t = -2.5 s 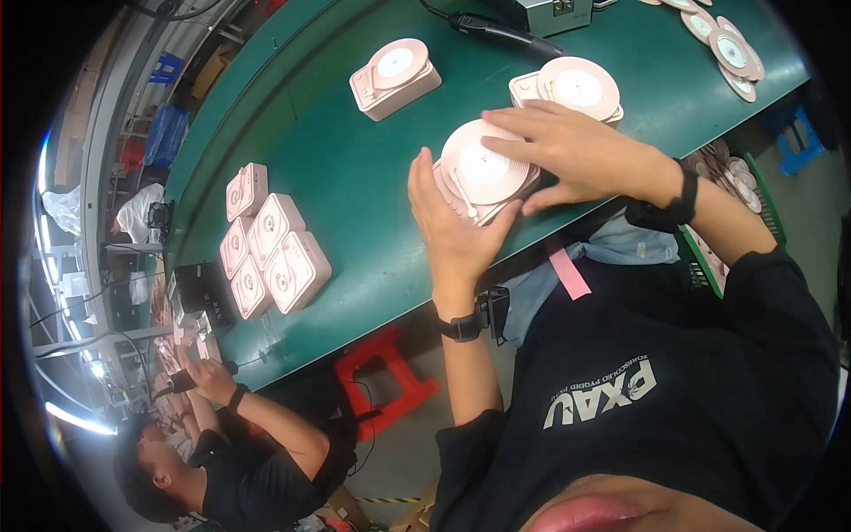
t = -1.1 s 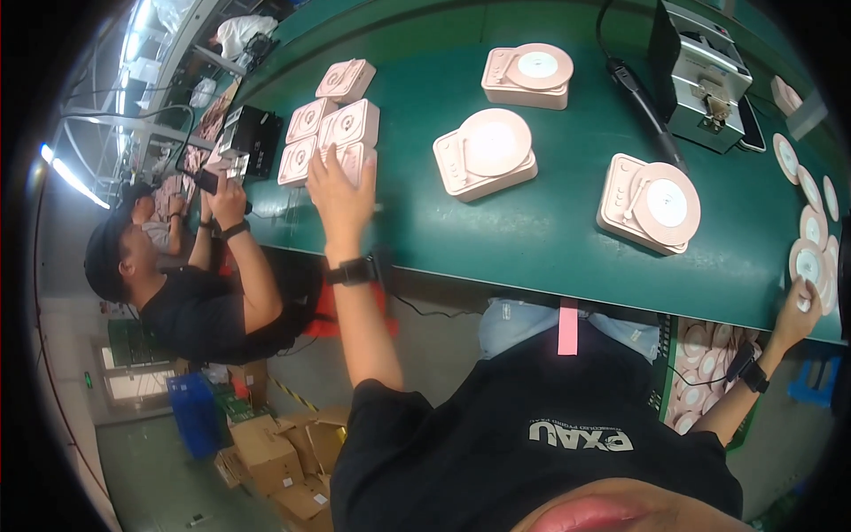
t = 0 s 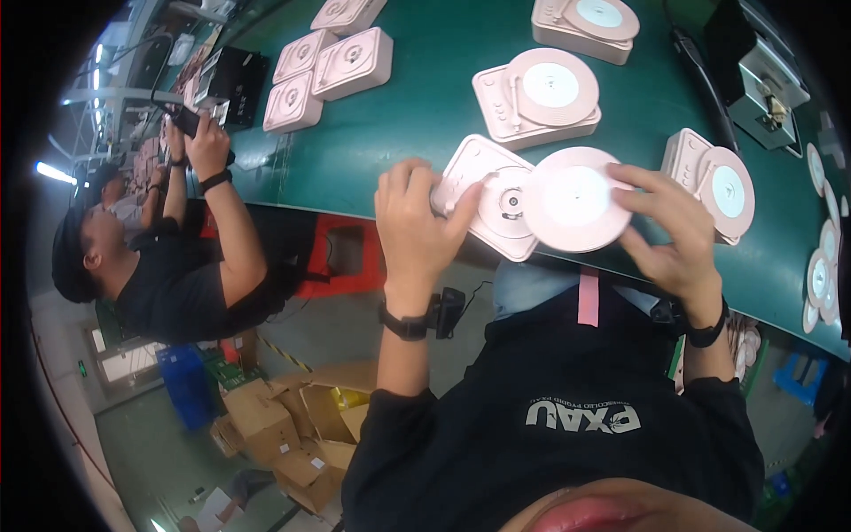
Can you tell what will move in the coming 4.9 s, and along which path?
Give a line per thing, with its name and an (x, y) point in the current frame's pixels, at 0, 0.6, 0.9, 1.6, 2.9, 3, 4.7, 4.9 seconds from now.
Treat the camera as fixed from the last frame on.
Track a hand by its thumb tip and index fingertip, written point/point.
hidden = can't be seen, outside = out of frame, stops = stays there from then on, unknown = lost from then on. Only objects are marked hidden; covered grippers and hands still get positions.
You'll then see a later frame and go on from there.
pink record player base: (489, 197) (546, 196) (541, 201) (579, 191) (573, 180) stops
pink record player base: (352, 64) (352, 64) (352, 64) (352, 64) (429, 59) (428, 60) (393, 114) (404, 110)
pink record player base: (348, 12) (348, 12) (348, 12) (348, 12) (348, 12) (348, 12) (348, 12) (366, 3)
pink disc with white label: (577, 199) (567, 189) (565, 192) (601, 185) (593, 174) stops
pink disc with white label: hidden (820, 265) (820, 265) (811, 267) outside (438, 2) (389, 96) (390, 92)
left hand: (478, 192)/(444, 176) (555, 245)/(508, 149) (550, 272)/(497, 158) (568, 236)/(547, 161) (431, 81)/(380, 49) (436, 80)/(383, 47) (375, 107)/(359, 77) (372, 27)/(350, 8)
right hand: (626, 216)/(626, 192) (580, 265)/(583, 195) (608, 303)/(613, 263) (794, 275)/(817, 289) outside outside (792, 282)/(805, 280) (800, 307)/(804, 304)

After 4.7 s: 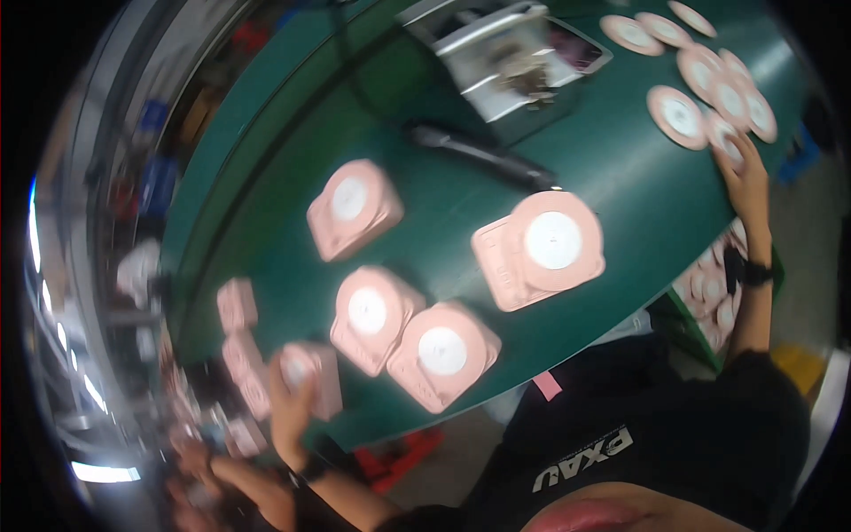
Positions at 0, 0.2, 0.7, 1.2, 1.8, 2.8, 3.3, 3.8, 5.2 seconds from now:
pink record player base: (237, 305) (233, 287) (253, 279) (277, 276) (282, 280) (280, 277) (277, 262) (265, 283) (265, 283)
pink disc with white label: (725, 141) (741, 139) (733, 138) (621, 115) (272, 260) (273, 268) (270, 252) (255, 274) (255, 274)
black electric screwdriver: (481, 153) (481, 153) (481, 153) (481, 153) hidden hidden (433, 135) (512, 88) (592, 123)
left hand: (302, 364)/(276, 344) (254, 295)/(230, 285) (267, 288)/(240, 269) (295, 286)/(256, 258) (306, 293)/(275, 283) (312, 261)/(291, 256) (302, 244)/(275, 239) (361, 230)/(321, 199) (544, 290)/(514, 202)
right hand: (727, 150)/(735, 132) (752, 154)/(753, 144) (740, 157)/(747, 142) (606, 36)/(626, 67) (277, 238)/(276, 219) (419, 88)/(397, 59) (454, 128)/(455, 92) outside outside

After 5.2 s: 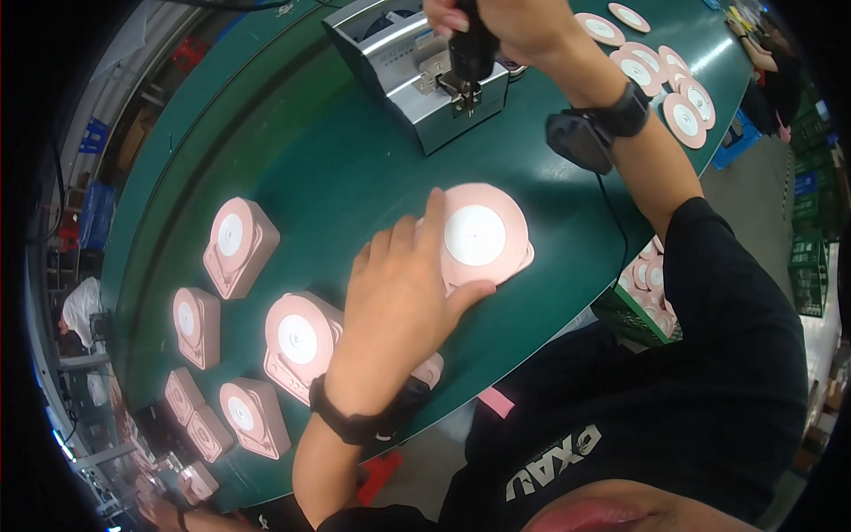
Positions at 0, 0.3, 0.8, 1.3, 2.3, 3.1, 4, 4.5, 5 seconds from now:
pink toy record player: (472, 239) (427, 198) (433, 203) (434, 204) (303, 122) stops
pink record player base: (425, 368) (425, 368) (425, 368) (425, 368) (425, 368) (426, 220) (442, 216) stops
pink disc with white label: (381, 367) (381, 367) (381, 367) (381, 367) (381, 367) (427, 215) (447, 209) stops
black electric screwdriver: (472, 40) (459, 97) (414, 153) (415, 156) (467, 67) (472, 42) (428, 163) (429, 176) (427, 187)
left hand: (474, 286)/(430, 199) (439, 241)/(394, 175) (444, 236)/(399, 173) (450, 237)/(405, 174) (373, 323)/(311, 263) (469, 243)/(410, 186) (484, 243)/(424, 187) (486, 243)/(426, 187) (486, 251)/(423, 184)
right hand: outside outside/(411, 29) (302, 98)/(333, 88) (314, 140)/(334, 121) outside outside (326, 136)/(350, 107) (336, 168)/(355, 119) (326, 177)/(339, 125)

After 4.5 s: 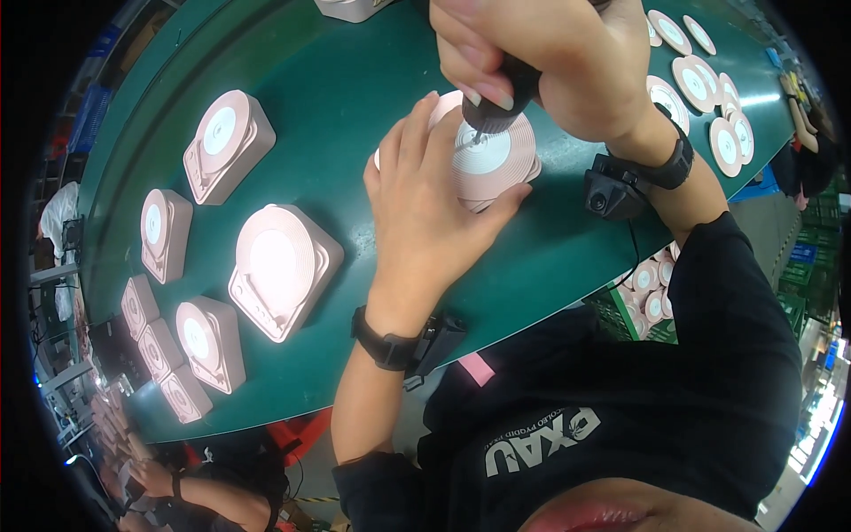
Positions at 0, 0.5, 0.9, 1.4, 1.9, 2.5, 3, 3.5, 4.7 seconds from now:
pink record player base: (476, 153) (475, 158) (482, 153) (479, 149) (468, 121) (483, 87) (482, 100) (452, 113) (339, 101)
pink disc with white label: (481, 145) (481, 148) (482, 146) (480, 145) (475, 130) (478, 117) (480, 119) (463, 125) (334, 85)
black electric screwdriver: (503, 86) (501, 102) (513, 91) (507, 87) (552, 16) (566, 4) (500, 34) (466, 54) outside
left hand: (508, 193)/(460, 114) (505, 202)/(457, 111) (510, 192)/(451, 106) (510, 191)/(454, 108) (505, 197)/(459, 112) (500, 202)/(458, 108) (498, 201)/(459, 103) (488, 210)/(416, 105) (338, 160)/(306, 78)
right hand: outside (408, 14)/outside (425, 9)/outside (360, 53)/outside outside outside unknown

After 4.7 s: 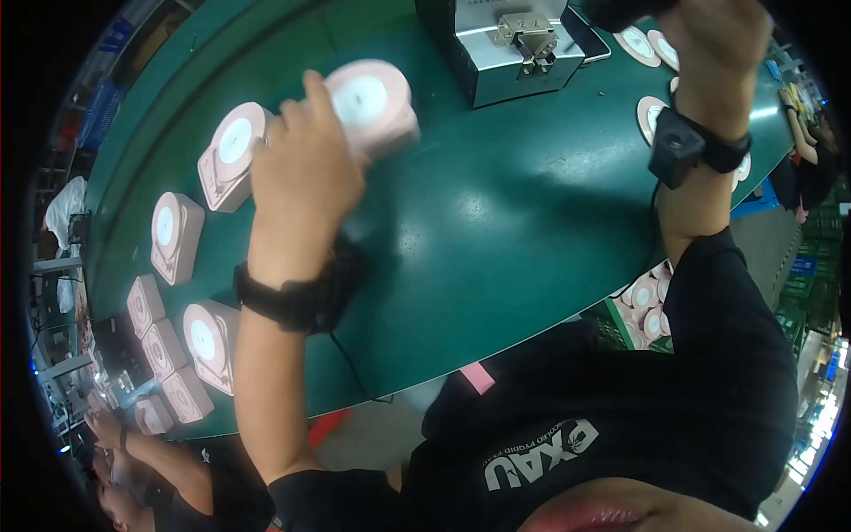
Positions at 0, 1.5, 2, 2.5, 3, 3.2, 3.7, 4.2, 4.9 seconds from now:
pink toy record player: hidden (490, 172) (494, 172) (483, 174) (481, 173) (486, 173) (321, 24) stops
pink toy record player: (233, 156) (233, 156) (233, 156) (233, 156) (233, 156) (233, 156) (263, 139) (319, 168) (507, 162)
pink record player base: (366, 116) (365, 32) (365, 32) (365, 32) (365, 32) (365, 32) (365, 32) hidden hidden
pink disc with white label: (360, 100) (363, 23) hidden hidden hidden hidden hidden hidden hidden
black electric screwdriver: (622, 11) (552, 80) (553, 86) (513, 118) (493, 126) (510, 126) (592, 4) (603, 14) (579, 76)
left hand: (357, 169)/(331, 89) (486, 180)/(480, 160) (482, 172)/(478, 165) (510, 216)/(464, 137) (510, 217)/(468, 133) (510, 219)/(471, 134) (290, 115)/(243, 92) (328, 208)/(289, 134) (492, 173)/(487, 152)

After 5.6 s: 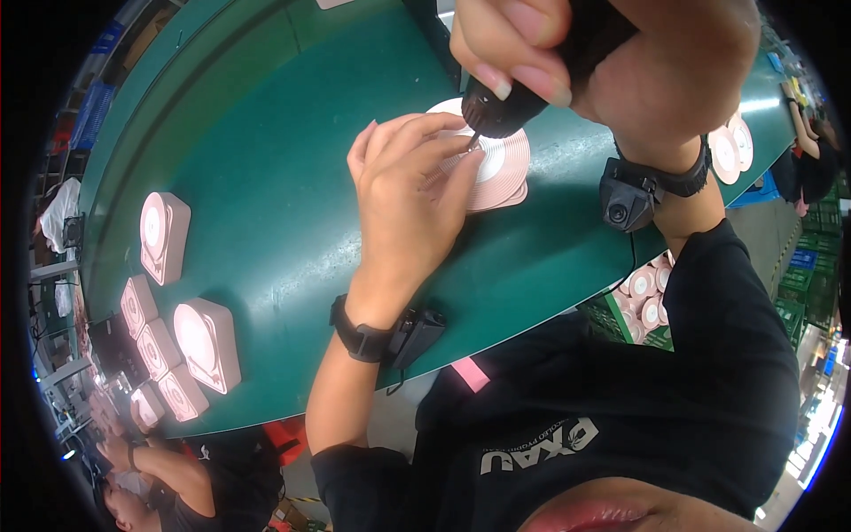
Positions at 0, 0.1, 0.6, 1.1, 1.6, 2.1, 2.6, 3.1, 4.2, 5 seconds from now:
pink toy record player: (480, 156) (477, 156) (460, 163) (446, 166) (441, 171) (299, 86) (276, 47) stops
pink record player base: (206, 344) (206, 344) (206, 344) (206, 344) (206, 344) (206, 344) (206, 344) (244, 326) (463, 165) (465, 164)
pink disc with white label: (194, 336) (194, 336) (194, 336) (194, 336) (194, 336) (194, 336) (194, 336) (225, 307) (467, 163) (462, 164)
black electric screwdriver: (545, 69) (540, 75) (501, 91) (482, 106) (469, 112) outside outside (607, 4) (487, 122) (448, 137)
left hand: (467, 161)/(465, 150) (467, 159)/(466, 150) (500, 200)/(452, 110) (502, 201)/(453, 116) (492, 212)/(460, 120) (336, 113)/(283, 75) (259, 115)/(207, 98) (241, 269)/(198, 264) (487, 205)/(440, 116) (494, 206)/(443, 116)
right hand: outside (518, 5)/outside (427, 25)/outside (411, 53)/outside (395, 3)/outside unknown

